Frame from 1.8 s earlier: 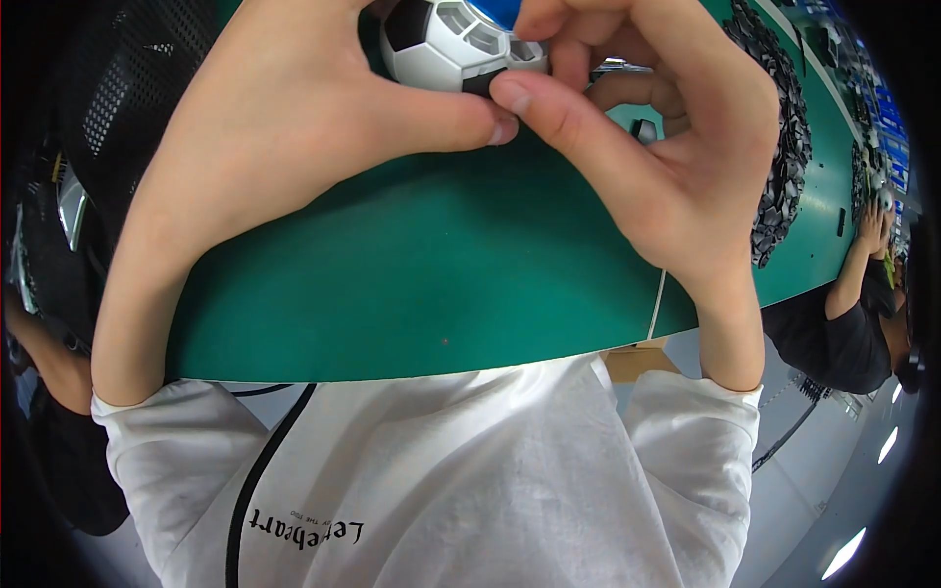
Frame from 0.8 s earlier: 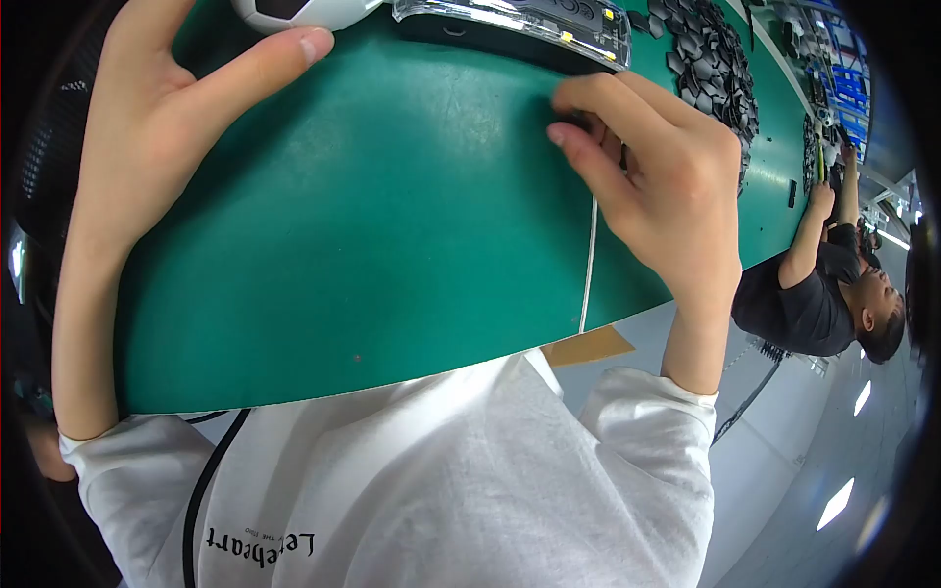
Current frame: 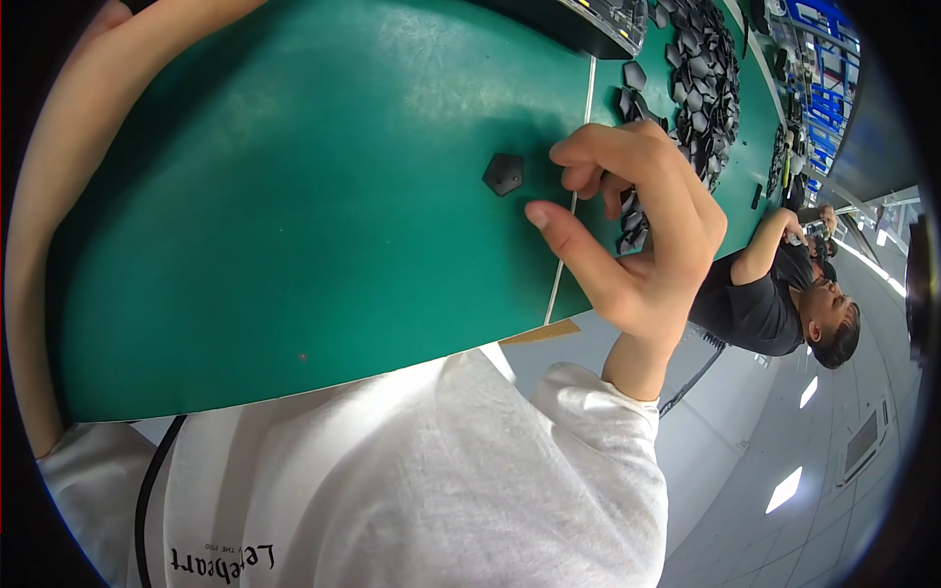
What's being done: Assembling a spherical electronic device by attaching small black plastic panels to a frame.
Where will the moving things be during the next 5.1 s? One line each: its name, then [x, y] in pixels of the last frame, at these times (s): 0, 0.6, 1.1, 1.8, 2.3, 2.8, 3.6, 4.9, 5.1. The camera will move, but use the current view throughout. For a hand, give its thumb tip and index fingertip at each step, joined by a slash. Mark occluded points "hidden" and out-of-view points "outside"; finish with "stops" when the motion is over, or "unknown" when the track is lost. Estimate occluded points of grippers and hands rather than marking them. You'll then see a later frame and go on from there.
handheld fan with white soccer-ball head: [581, 21] outside [379, 144] [352, 110] [298, 101] [303, 167] [214, 206] hidden hidden
black pentagonal plastic panel: outside outside [274, 98] [231, 58] [171, 64] hidden hidden hidden hidden
black pentagonal plastic panel: [503, 173] [494, 124] [371, 218] [298, 133] [277, 96] [253, 148] hidden hidden hidden
left hand: [236, 36]/outside [276, 40]/outside [285, 185]/[292, 42] [246, 132]/outside [209, 119]/outside [176, 194]/[175, 69] [175, 197]/[180, 105] [213, 237]/[201, 120] [233, 250]/[198, 95]
right hand: [542, 209]/[538, 162] [521, 163]/[512, 147] [396, 206]/[393, 217] [364, 107]/[349, 114] [364, 93]/[307, 14] [328, 125]/[293, 31] [230, 231]/[205, 119] [386, 222]/[367, 199] [608, 142]/[601, 118]

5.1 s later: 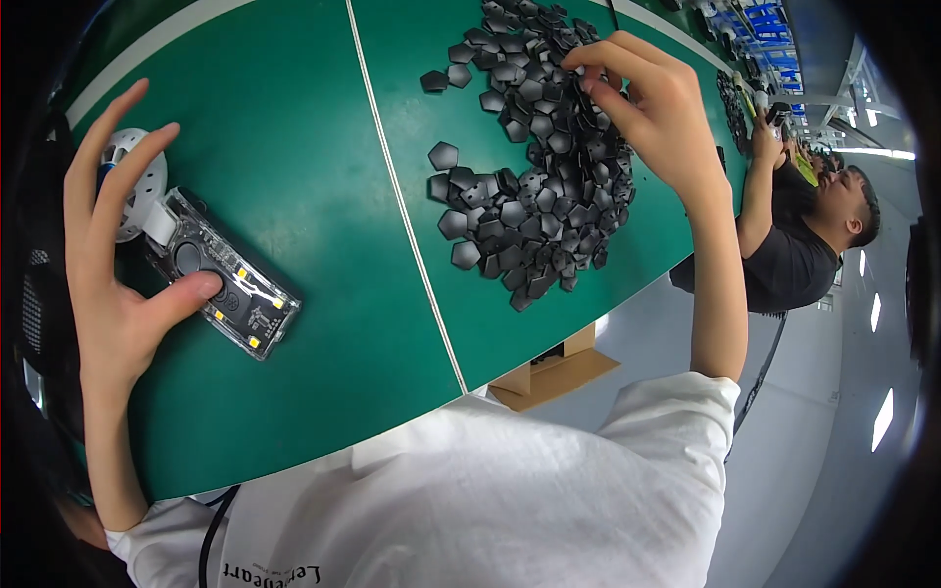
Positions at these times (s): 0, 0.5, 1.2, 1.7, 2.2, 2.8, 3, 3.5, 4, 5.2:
handheld fan with white soccer-ball head: [184, 243] [200, 240] [234, 214] [244, 207] [261, 214] [268, 208] [274, 201] [263, 193] [267, 183] [253, 229]
black pentagonal plastic panel: hidden hidden [333, 124] [363, 107] [395, 116] [172, 233] [169, 228] [168, 214] [182, 195] [184, 189]
left hand: [226, 290]/[179, 136] [180, 265]/[174, 118] [152, 249]/[157, 142] [158, 259]/[163, 163] [183, 268]/[190, 181] [185, 257]/[186, 153] [181, 241]/[159, 136] [171, 237]/[166, 150] [179, 250]/[191, 165] [169, 247]/[181, 164]
right hand: [589, 91]/[569, 69] [574, 67]/[569, 56] [358, 125]/[342, 105] [375, 107]/[360, 97] [415, 103]/[408, 95] [195, 226]/[171, 232] [192, 212]/[170, 233] [181, 211]/[171, 215] [199, 202]/[182, 155] [203, 196]/[216, 146]

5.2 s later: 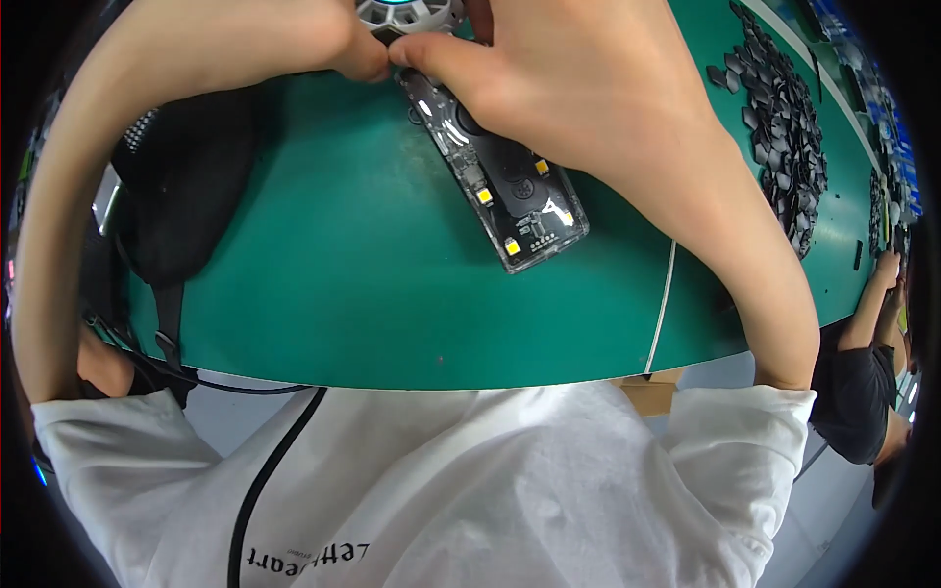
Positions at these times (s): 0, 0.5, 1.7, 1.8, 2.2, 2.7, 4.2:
handheld fan with white soccer-ball head: [448, 118] [386, 101] [442, 76] [447, 67] [440, 49] [430, 52] [513, 76]
black pentagonal plastic panel: hidden [656, 60] [437, 109] [454, 107] [453, 93] [452, 81] hidden
left hand: [332, 95]/[376, 18] [325, 88]/outside [465, 151]/[468, 35] [453, 137]/[471, 29] [449, 157]/[482, 2] [439, 129]/outside [453, 124]/[488, 6]
right hand: [425, 44]/outside [662, 48]/[662, 34] [467, 105]/[450, 69] [486, 114]/[463, 59] [469, 106]/[481, 21] [738, 135]/[737, 109] [572, 126]/[550, 89]

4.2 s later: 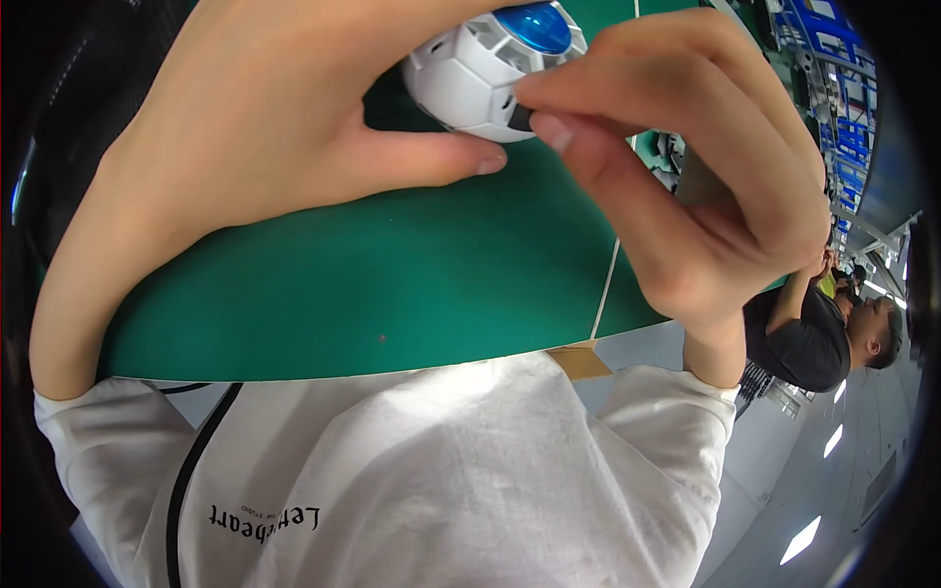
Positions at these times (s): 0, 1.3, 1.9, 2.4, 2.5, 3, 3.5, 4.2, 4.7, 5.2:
handheld fan with white soccer-ball head: [493, 66] [470, 73] [410, 82] [444, 87] [440, 91] [485, 91] [487, 77] [520, 76] [574, 59] [618, 59]
black pentagonal plastic panel: hidden hidden [476, 85] [520, 86] [518, 89] hidden hidden hidden hidden hidden
black pentagonal plastic panel: [520, 118] [476, 133] [395, 126] [462, 128] [458, 133] [511, 112] [513, 98] [550, 107] hidden hidden
black pentagonal plastic panel: hidden hidden hidden [644, 144] [636, 164] [597, 176] [605, 171] [654, 165] [601, 89] [605, 94]
left hand: [415, 113]/outside [499, 145]/[454, 64] [345, 182]/[446, 14] [367, 179]/[462, 28] [374, 171]/[460, 30] [428, 145]/[478, 31] [422, 132]/[474, 4] [449, 153]/[513, 24] [543, 108]/[536, 26] [556, 141]/[608, 50]
right hand: [567, 133]/[565, 97] [489, 138]/[490, 66] [640, 171]/[639, 145] [637, 166]/[634, 134] [640, 166]/[639, 134] [635, 192]/[624, 162] [620, 195]/[621, 170] [664, 163]/[667, 148] [601, 123]/[640, 107] [609, 119]/[653, 61]

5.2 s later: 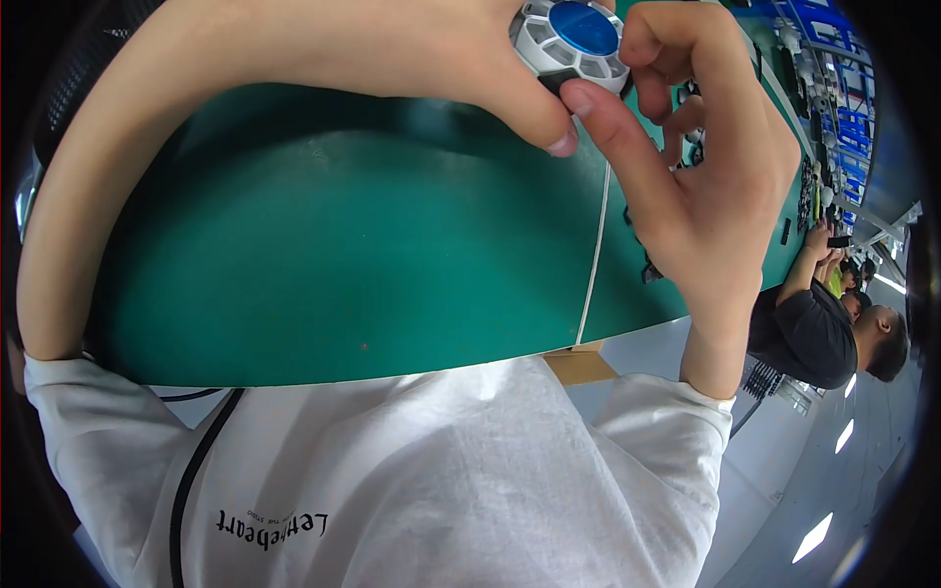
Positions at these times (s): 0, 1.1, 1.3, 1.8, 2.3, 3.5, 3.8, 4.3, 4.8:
handheld fan with white soccer-ball head: [570, 47] [307, 60] [321, 51] [493, 45] [479, 56] [484, 28] outside hidden hidden
black pentagonal plastic panel: hidden [634, 212] [633, 227] [631, 52] [559, 24] hidden hidden hidden hidden
left hand: [516, 127]/[565, 42] [523, 125]/[542, 89] [509, 117]/[524, 85] [479, 38]/[493, 9] [481, 38]/outside [517, 8]/outside outside unknown
right hand: [563, 101]/[591, 38] [632, 211]/[633, 206] [640, 237]/[645, 240] [630, 82]/[656, 57] [566, 40]/[587, 15] [532, 25]/outside [665, 76]/[680, 10] [709, 115]/[710, 94] [676, 120]/[681, 101]

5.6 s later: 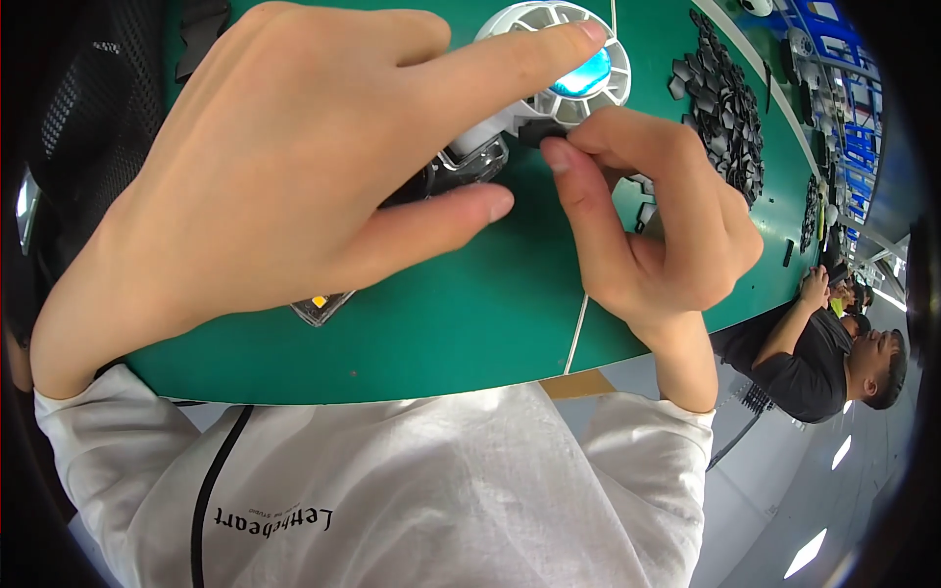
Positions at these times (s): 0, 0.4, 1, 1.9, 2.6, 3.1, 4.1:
handheld fan with white soccer-ball head: [478, 147] [486, 155] [494, 131] [494, 122] [492, 128] [497, 154] [525, 123]
black pentagonal plastic panel: [541, 131] [561, 127] [558, 99] [568, 165] [580, 182] [582, 128] hidden
left hand: [396, 199]/[523, 68] [490, 112]/[557, 18] [530, 90]/[545, 8] [524, 128]/[596, 46] [508, 154]/[591, 53] [535, 112]/[557, 32] [534, 92]/[622, 52]
right hand: [560, 151]/[577, 137] [566, 134]/[606, 109] [600, 136]/[649, 73] [578, 183]/[588, 164] [586, 206]/[619, 186] [575, 149]/[623, 116] [571, 115]/[588, 50]

